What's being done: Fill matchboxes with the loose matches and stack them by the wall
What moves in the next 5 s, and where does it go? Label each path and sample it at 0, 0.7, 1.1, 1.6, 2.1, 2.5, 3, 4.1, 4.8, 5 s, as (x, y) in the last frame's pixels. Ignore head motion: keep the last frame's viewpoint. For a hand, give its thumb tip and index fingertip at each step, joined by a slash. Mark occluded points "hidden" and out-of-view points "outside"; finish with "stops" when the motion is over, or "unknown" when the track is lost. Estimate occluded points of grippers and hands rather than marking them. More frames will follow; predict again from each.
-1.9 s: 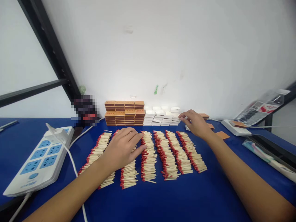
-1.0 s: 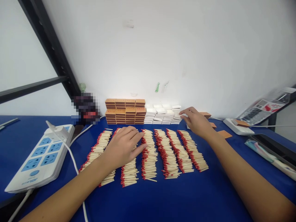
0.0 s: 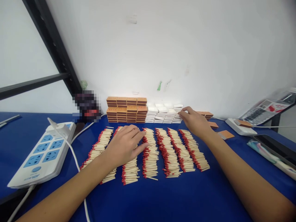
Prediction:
right hand: (182, 116)/(178, 116) (185, 117)/(186, 116) (183, 119)/(185, 122) (179, 120)/(184, 123) (181, 117)/(185, 121) (180, 120)/(184, 123) (181, 119)/(184, 121) (182, 118)/(187, 120) stops

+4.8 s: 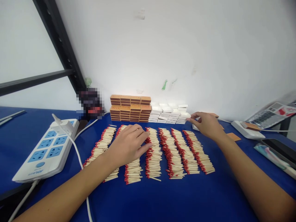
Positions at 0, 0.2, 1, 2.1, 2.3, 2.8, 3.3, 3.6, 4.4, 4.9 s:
empty white matchbox tray: (196, 128) (196, 128) (196, 128) hidden hidden (199, 128) (192, 118) (194, 119) (196, 116) (189, 114)
right hand: (187, 117)/(191, 120) (189, 117)/(193, 121) (188, 116)/(190, 115) (187, 117)/(185, 115) (185, 117)/(184, 115) (194, 125)/(198, 125) (190, 120)/(188, 118) (188, 119)/(190, 118) (192, 116)/(191, 115) (184, 118)/(190, 114)

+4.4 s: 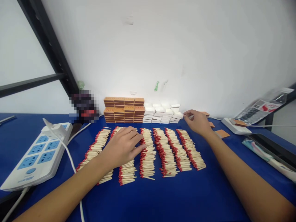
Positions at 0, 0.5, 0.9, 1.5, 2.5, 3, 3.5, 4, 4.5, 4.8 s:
orange matchbox sleeve: (222, 134) (222, 134) (222, 134) hidden (217, 126) (206, 126) (188, 129) (157, 133) (152, 134) (149, 136)
empty white matchbox tray: (187, 116) (179, 114) stops
left hand: (145, 146)/(142, 141) (145, 146)/(141, 142) (145, 146)/(141, 142) (145, 145)/(141, 142) (144, 145)/(141, 142) (144, 145)/(141, 142) (144, 145)/(141, 142) (152, 150)/(152, 136) (146, 143)/(149, 132) (148, 145)/(148, 132)
right hand: (184, 116)/(184, 115) (177, 118)/(182, 114) (178, 122)/(182, 115) (202, 121)/(213, 123) (212, 129)/(221, 131) (198, 131)/(201, 125) unknown

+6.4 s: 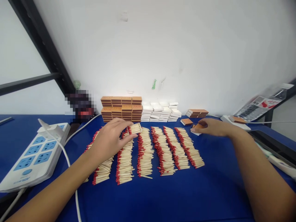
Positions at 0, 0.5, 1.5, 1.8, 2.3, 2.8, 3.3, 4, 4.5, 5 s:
orange matchbox sleeve: (198, 128) (187, 118) (149, 137) (149, 139) (160, 125) (188, 119) stops
orange matchbox sleeve: (193, 127) (193, 127) (193, 127) (193, 127) (193, 127) (193, 127) (193, 127) (189, 122) (151, 135) (179, 114)
white tray filled with matches: (135, 129) (141, 146) (147, 154) stops
white tray filled with matches: hidden hidden (144, 141) (139, 143) (142, 134) (145, 142) (146, 146) (147, 150) stops
left hand: (137, 136)/(133, 126) (144, 152)/(144, 142) (145, 144)/(149, 134) (146, 146)/(147, 133) (145, 142)/(142, 129) (147, 148)/(145, 136) (149, 153)/(147, 142) (149, 151)/(147, 134) (147, 145)/(149, 135) (148, 146)/(144, 132)
right hand: (191, 128)/(196, 130) (176, 122)/(181, 122) (145, 141)/(152, 137) (148, 141)/(149, 140) (163, 120)/(165, 129) (190, 115)/(194, 121) (192, 118)/(200, 125) (181, 129)/(188, 126) (144, 145)/(154, 139) (179, 111)/(183, 117)

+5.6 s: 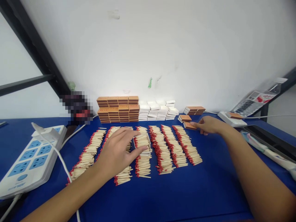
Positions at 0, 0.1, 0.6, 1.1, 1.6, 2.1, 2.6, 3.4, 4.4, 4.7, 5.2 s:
orange matchbox sleeve: (185, 121) (185, 121) (185, 118) (187, 115) (188, 113) (184, 112) (151, 135) (148, 139) (158, 123) (157, 123) (153, 127)
orange matchbox sleeve: (185, 118) (185, 118) (186, 115) (187, 112) (188, 110) (184, 109) (149, 132) (147, 134) (103, 109) stops
left hand: (146, 148)/(141, 136) (146, 148)/(142, 136) (146, 149)/(141, 139) (147, 151)/(142, 140) (147, 153)/(143, 142) (147, 150)/(143, 130) (144, 143)/(146, 132) (143, 142)/(143, 129) (111, 110)/(107, 108) (112, 110)/(108, 108) (134, 123)/(130, 112)
right hand: (189, 122)/(199, 130) (188, 118)/(197, 125) (179, 118)/(187, 117) (182, 116)/(190, 113) (181, 113)/(190, 110) (176, 112)/(186, 105) (143, 141)/(150, 124) (143, 142)/(151, 135) (155, 127)/(163, 124) (153, 128)/(162, 125) (150, 134)/(156, 126)

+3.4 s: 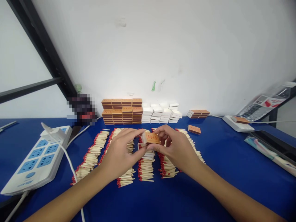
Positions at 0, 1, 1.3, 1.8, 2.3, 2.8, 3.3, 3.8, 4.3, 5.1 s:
orange matchbox sleeve: (152, 141) (162, 125) (161, 126) (157, 130) (129, 115) (106, 110) stops
orange matchbox sleeve: (151, 137) (108, 111) stops
left hand: (147, 145)/(147, 132) (116, 112)/(112, 110) (116, 112)/(113, 110) (138, 125)/(135, 114) (126, 121)/(123, 112) (105, 113)/(101, 108) (110, 113)/(105, 107) (111, 113)/(105, 106) (114, 113)/(105, 106) (113, 110)/(103, 104)
right hand: (147, 144)/(155, 137) (158, 130)/(167, 127) (157, 130)/(165, 128) (154, 136)/(160, 128) (158, 132)/(162, 116) (198, 111)/(201, 115) (201, 114)/(205, 119) (202, 120)/(208, 124) (200, 120)/(206, 124) (195, 131)/(198, 129)

